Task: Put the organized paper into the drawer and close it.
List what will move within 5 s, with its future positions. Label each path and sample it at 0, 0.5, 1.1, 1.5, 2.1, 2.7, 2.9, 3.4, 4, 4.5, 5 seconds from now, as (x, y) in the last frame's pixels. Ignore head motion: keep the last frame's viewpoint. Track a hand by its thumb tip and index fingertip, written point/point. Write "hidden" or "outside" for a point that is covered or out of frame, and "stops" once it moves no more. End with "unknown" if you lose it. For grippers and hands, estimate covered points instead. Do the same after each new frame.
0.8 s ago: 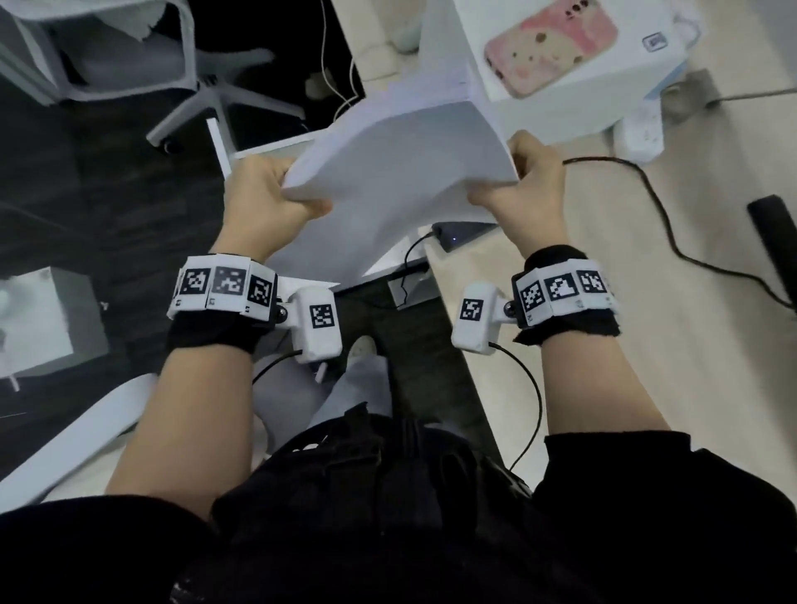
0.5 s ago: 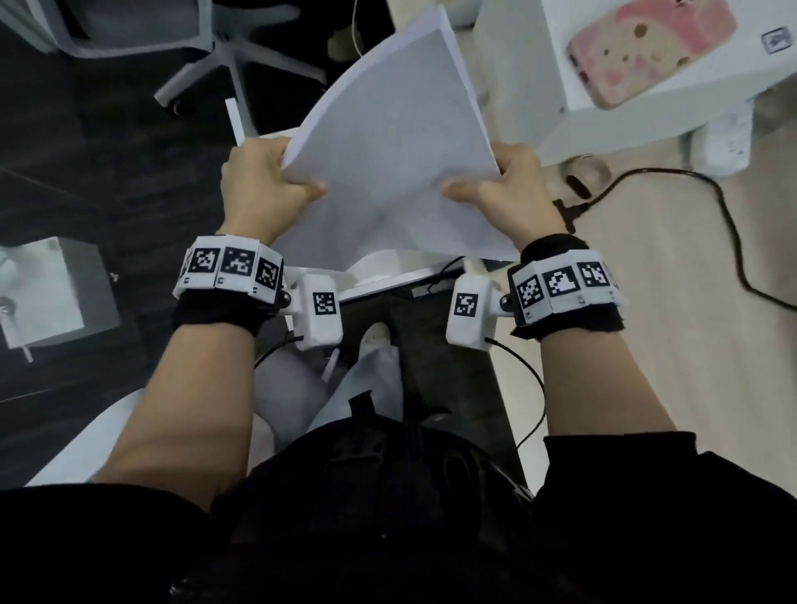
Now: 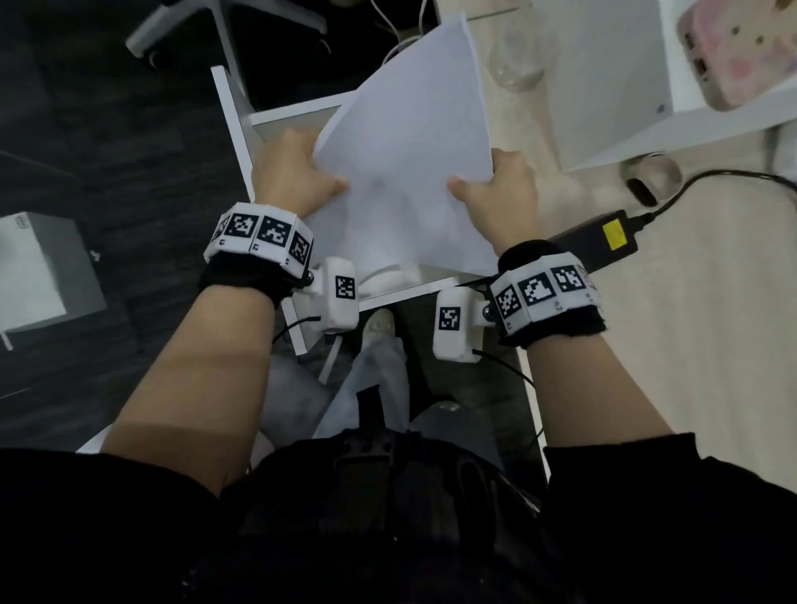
stack of white paper: (401, 168) (392, 185) (390, 195) (399, 210) (385, 216) (380, 218) (378, 217) (386, 217) stops
white desk drawer: (374, 212) (374, 212) (374, 212) (374, 212) (374, 212) (374, 212) (374, 212) (374, 212) (374, 212) (369, 192) (389, 187)
left hand: (344, 179)/(340, 153) (346, 180)/(338, 156) (351, 182)/(334, 153) (362, 194)/(354, 175) (336, 199)/(339, 156) (329, 196)/(322, 167) (331, 204)/(317, 171) (339, 205)/(308, 156) (317, 169)/(319, 141) (281, 280)/(261, 258) (330, 276)/(333, 258)
right hand: (449, 176)/(459, 174) (450, 190)/(446, 178) (441, 193)/(460, 172) unknown

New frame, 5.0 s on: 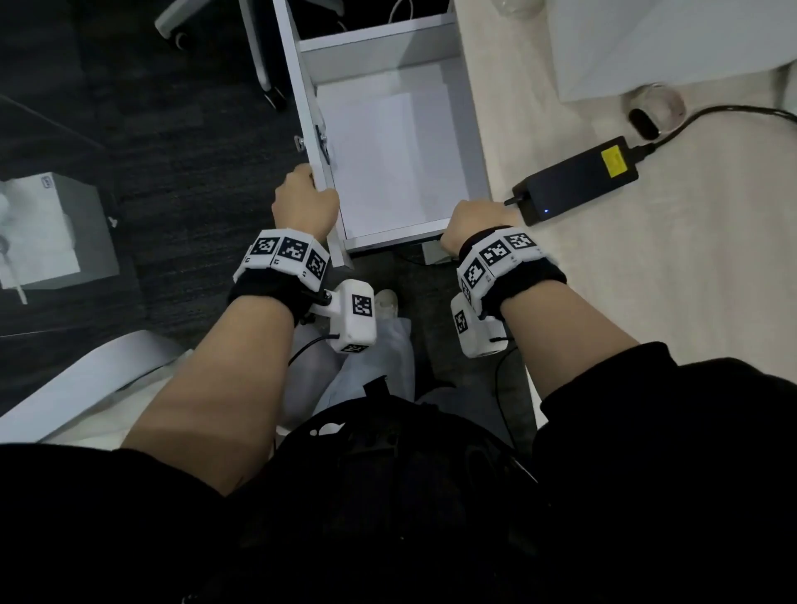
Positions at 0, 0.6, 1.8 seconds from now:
white desk drawer: (392, 143) (439, 142) (453, 136)
left hand: (322, 196)/(327, 184) (421, 207)/(443, 188) (470, 228)/(500, 205)
right hand: (461, 234)/(465, 243) (473, 268)/(481, 265) (484, 258)/(482, 249)

